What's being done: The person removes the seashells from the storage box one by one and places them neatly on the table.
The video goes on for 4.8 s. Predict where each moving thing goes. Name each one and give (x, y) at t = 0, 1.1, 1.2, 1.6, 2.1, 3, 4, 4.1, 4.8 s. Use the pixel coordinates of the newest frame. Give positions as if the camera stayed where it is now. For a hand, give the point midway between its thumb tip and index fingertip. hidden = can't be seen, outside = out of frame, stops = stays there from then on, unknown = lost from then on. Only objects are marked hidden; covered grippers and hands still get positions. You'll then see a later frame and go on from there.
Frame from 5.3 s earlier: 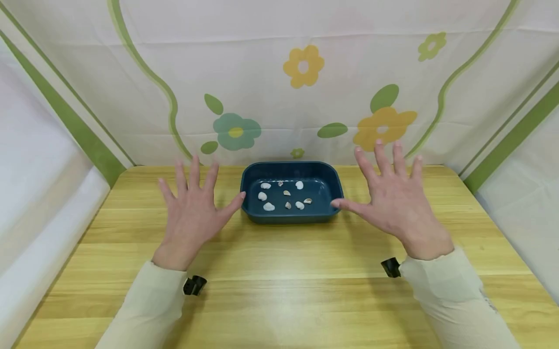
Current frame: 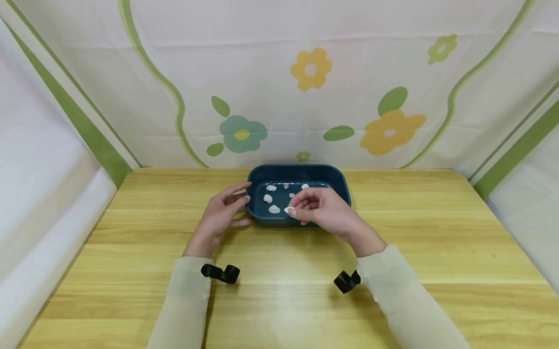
small brown-and-white seashell: (288, 210) (268, 249) (267, 246) (262, 244) stops
right hand: (290, 212) (267, 251) (265, 249) (261, 247) stops

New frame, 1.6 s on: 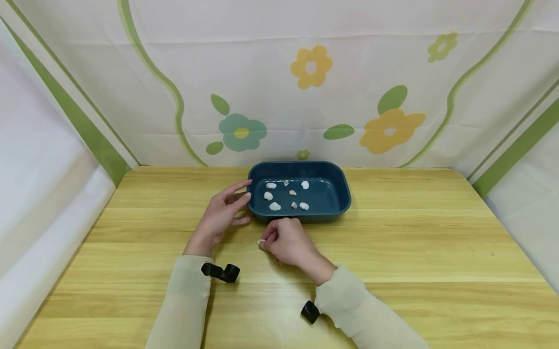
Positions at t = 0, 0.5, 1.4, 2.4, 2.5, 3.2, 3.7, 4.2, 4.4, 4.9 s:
right hand: (260, 245) (257, 245) (257, 244) (257, 245) (258, 245) (260, 245) (279, 229) (306, 201) (307, 197) (303, 201)

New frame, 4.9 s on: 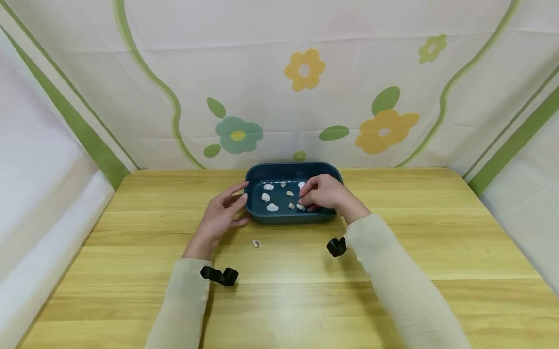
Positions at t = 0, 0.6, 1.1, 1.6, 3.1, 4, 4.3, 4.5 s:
white oval seashell: (300, 207) (301, 207) (300, 207) (299, 206) (284, 192) (288, 238) (293, 239) (294, 240)
right hand: (300, 201) (303, 207) (302, 209) (302, 208) (288, 193) (292, 240) (296, 241) (297, 242)

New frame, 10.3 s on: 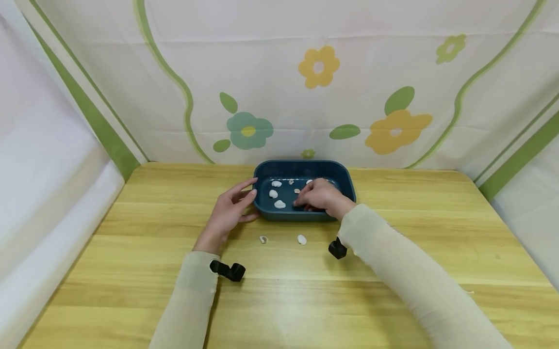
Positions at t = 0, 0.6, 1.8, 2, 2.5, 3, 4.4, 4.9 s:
small grey-brown pointed seashell: (297, 204) (298, 204) (299, 203) (298, 203) (297, 202) (296, 201) (318, 198) (331, 221)
right hand: (295, 202) (298, 205) (298, 202) (297, 202) (295, 201) (294, 198) (322, 196) (335, 220)

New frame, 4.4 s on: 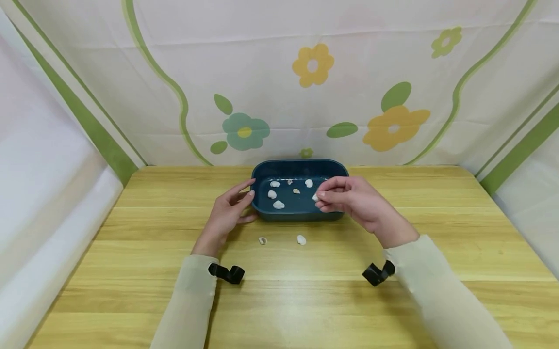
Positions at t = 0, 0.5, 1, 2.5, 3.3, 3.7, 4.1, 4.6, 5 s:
small grey-brown pointed seashell: (315, 198) (329, 220) (334, 234) (333, 237) (333, 238) (333, 238) (333, 238) (333, 238) hidden
right hand: (320, 195) (333, 219) (337, 232) (335, 236) (340, 229) (340, 228) (329, 220) (294, 202) (281, 203)

